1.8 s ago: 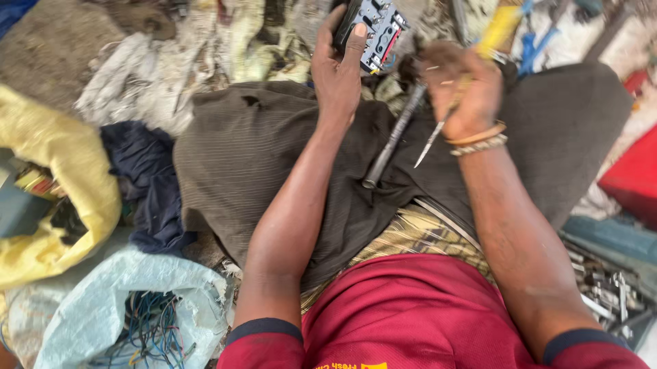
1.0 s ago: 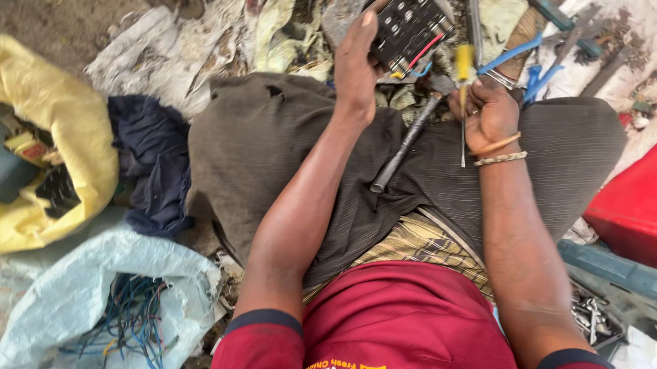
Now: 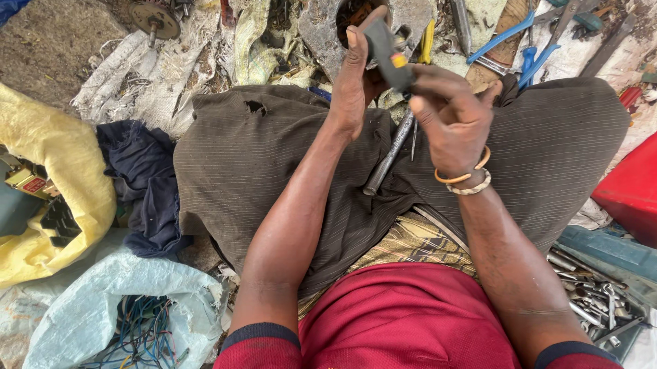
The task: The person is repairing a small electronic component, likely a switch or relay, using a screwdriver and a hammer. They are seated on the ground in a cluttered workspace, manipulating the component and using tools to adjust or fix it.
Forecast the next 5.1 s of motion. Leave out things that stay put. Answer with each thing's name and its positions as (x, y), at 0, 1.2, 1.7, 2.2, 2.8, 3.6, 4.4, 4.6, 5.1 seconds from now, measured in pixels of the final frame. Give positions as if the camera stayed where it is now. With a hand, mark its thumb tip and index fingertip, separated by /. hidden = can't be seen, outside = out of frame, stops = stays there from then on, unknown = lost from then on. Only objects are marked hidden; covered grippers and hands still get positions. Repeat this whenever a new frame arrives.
black electrical switch block: (388, 56) (406, 81) (424, 64) (418, 49) (392, 61) (379, 50) (384, 45) stops
metal-handled hammer: (394, 147) (394, 147) (394, 147) (394, 147) (394, 147) (394, 147) (429, 127) (449, 132) (451, 118)
left hand: (347, 48)/(378, 15) (364, 42)/(407, 36) (376, 45)/(388, 28) (318, 35)/(320, 13) (389, 85)/(375, 49) (345, 91)/(382, 21) (391, 79)/(387, 6) (392, 78)/(380, 4) (389, 76)/(378, 10)
right hand: (413, 102)/(425, 78) (382, 128)/(456, 53) (417, 89)/(463, 55) (418, 71)/(449, 27) (419, 78)/(455, 42) (492, 42)/(517, 33) (419, 96)/(416, 97) (442, 131)/(452, 112) (429, 140)/(473, 91)

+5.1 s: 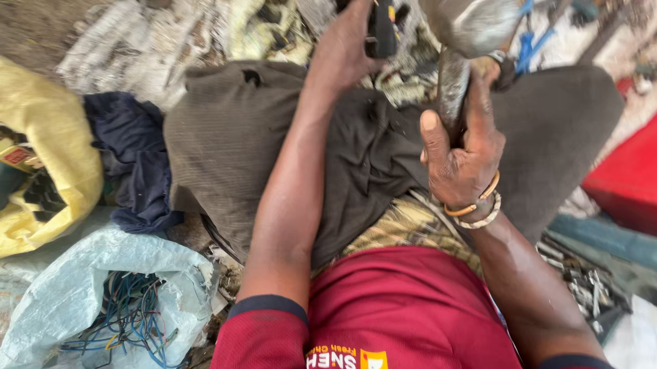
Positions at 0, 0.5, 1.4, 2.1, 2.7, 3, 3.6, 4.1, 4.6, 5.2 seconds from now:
black electrical switch block: (381, 28) (386, 26) (383, 27) (387, 22) (408, 58) (406, 60) (391, 48) (372, 43) (374, 43) (381, 50)
metal-handled hammer: (455, 77) (457, 88) (421, 103) (437, 106) (403, 134) stops
black plastic switch cover: hidden hidden hidden hidden hidden hidden (414, 52) (438, 60) (444, 134) hidden
left hand: (387, 61)/outside (389, 60)/outside (388, 61)/outside (401, 46)/outside (417, 64)/(406, 20) (417, 68)/(409, 22) (412, 64)/(386, 2) (368, 36)/outside (337, 21)/outside (335, 20)/(386, 17)
right hand: (427, 121)/(472, 74) (434, 125)/(474, 82) (411, 122)/(449, 81) (435, 91)/(426, 79) (396, 93)/(414, 56) (403, 90)/(415, 59) (405, 84)/(417, 70) (444, 75)/(446, 68) (457, 147)/(458, 134) (589, 118)/(592, 104)

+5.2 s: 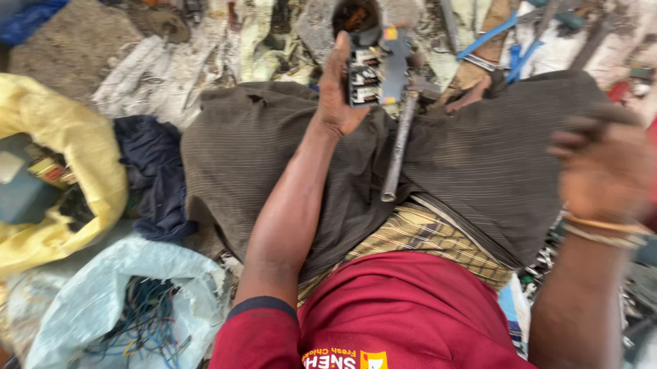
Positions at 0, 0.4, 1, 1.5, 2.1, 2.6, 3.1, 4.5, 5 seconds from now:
black electrical switch block: (377, 68) (391, 80) (403, 86) (406, 98) (376, 63) (369, 64) (351, 69) (373, 67) (372, 58)
left hand: (333, 44)/(380, 38) (363, 58)/(410, 46) (378, 62)/(412, 60) (371, 65)/(406, 68) (376, 55)/(365, 27) (370, 90)/(359, 37) (354, 94)/(351, 38) (393, 93)/(361, 31) (392, 88)/(361, 19)
right hand: (581, 119)/(584, 106) (385, 102)/(401, 76) (418, 85)/(428, 87) (400, 156)/(440, 63) (402, 92)/(436, 43) (540, 20)/(554, 16) (600, 60)/(623, 64) (581, 101)/(597, 104) (600, 102)/(618, 101)

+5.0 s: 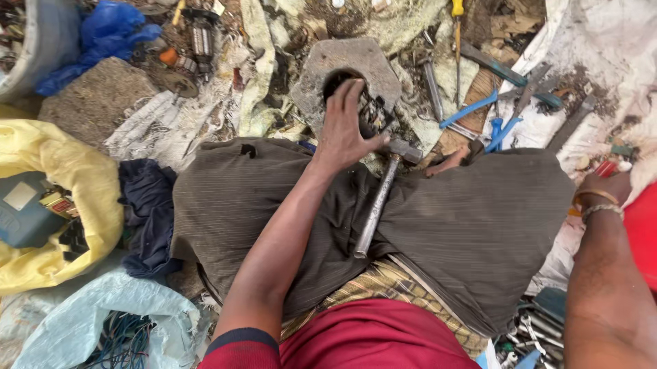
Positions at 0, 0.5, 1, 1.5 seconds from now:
black electrical switch block: (368, 115) (382, 110) (395, 108) (399, 108)
red-handled screwdriver: (606, 169) (634, 118) (458, 92) (454, 86)
left hand: (385, 142)/(359, 80) (395, 131)/(391, 96) (407, 130)/(411, 103) (411, 131)/(414, 102)
right hand: (596, 167)/(614, 168) outside (586, 90)/(493, 80) (583, 82)/(487, 83)

